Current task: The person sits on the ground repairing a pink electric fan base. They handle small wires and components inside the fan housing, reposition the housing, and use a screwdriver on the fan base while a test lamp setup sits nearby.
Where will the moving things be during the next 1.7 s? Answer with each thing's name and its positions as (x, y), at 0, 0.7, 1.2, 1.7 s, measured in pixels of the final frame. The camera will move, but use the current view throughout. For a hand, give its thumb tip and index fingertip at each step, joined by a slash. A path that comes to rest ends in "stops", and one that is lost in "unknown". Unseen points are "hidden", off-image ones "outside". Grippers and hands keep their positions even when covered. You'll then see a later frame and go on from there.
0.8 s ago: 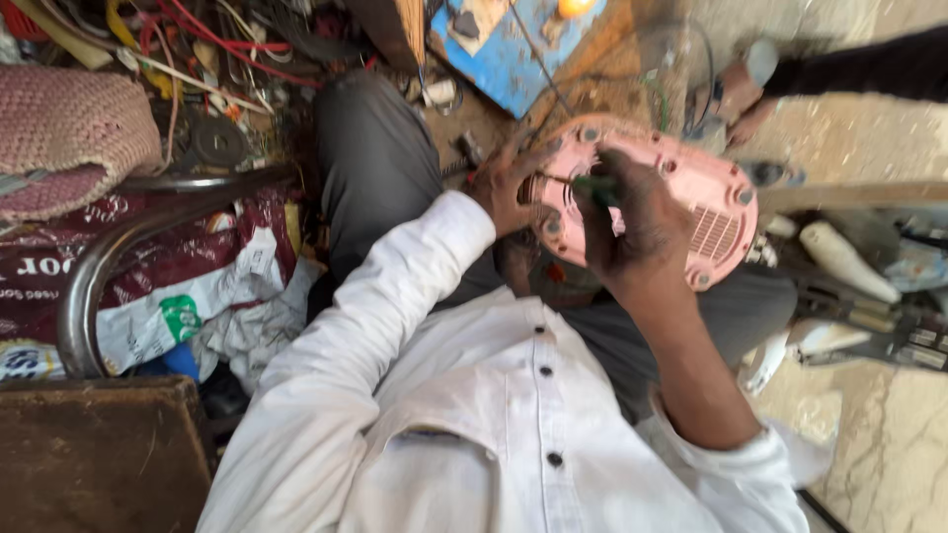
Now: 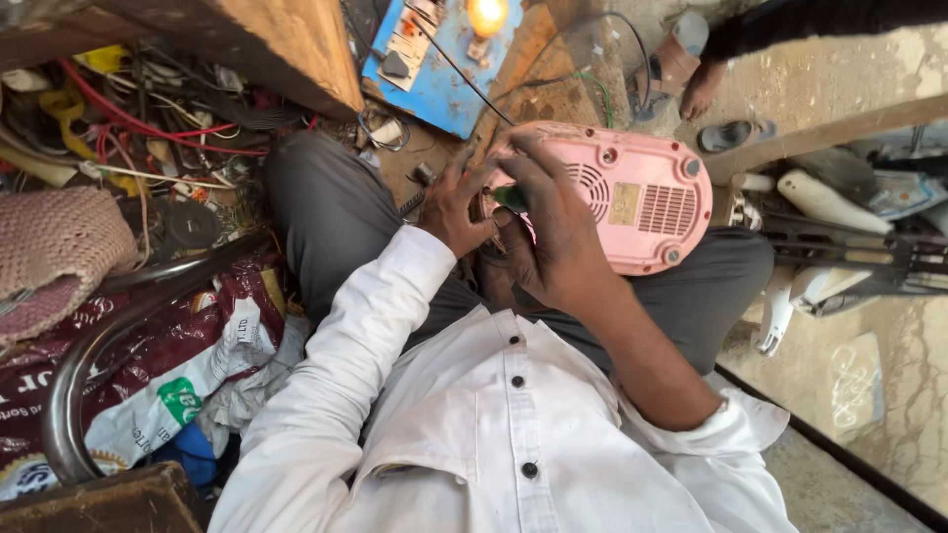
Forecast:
pink fan base: (600, 197) (692, 202) (763, 225) (748, 210)
green-handled screwdriver: (508, 197) (670, 220) (883, 255) outside
left hand: (501, 217)/(497, 159) (626, 161)/(620, 111) (686, 216)/(665, 160) (720, 264)/(766, 194)
right hand: (507, 218)/(511, 167) (646, 240)/(694, 184) (800, 296)/(877, 240) outside

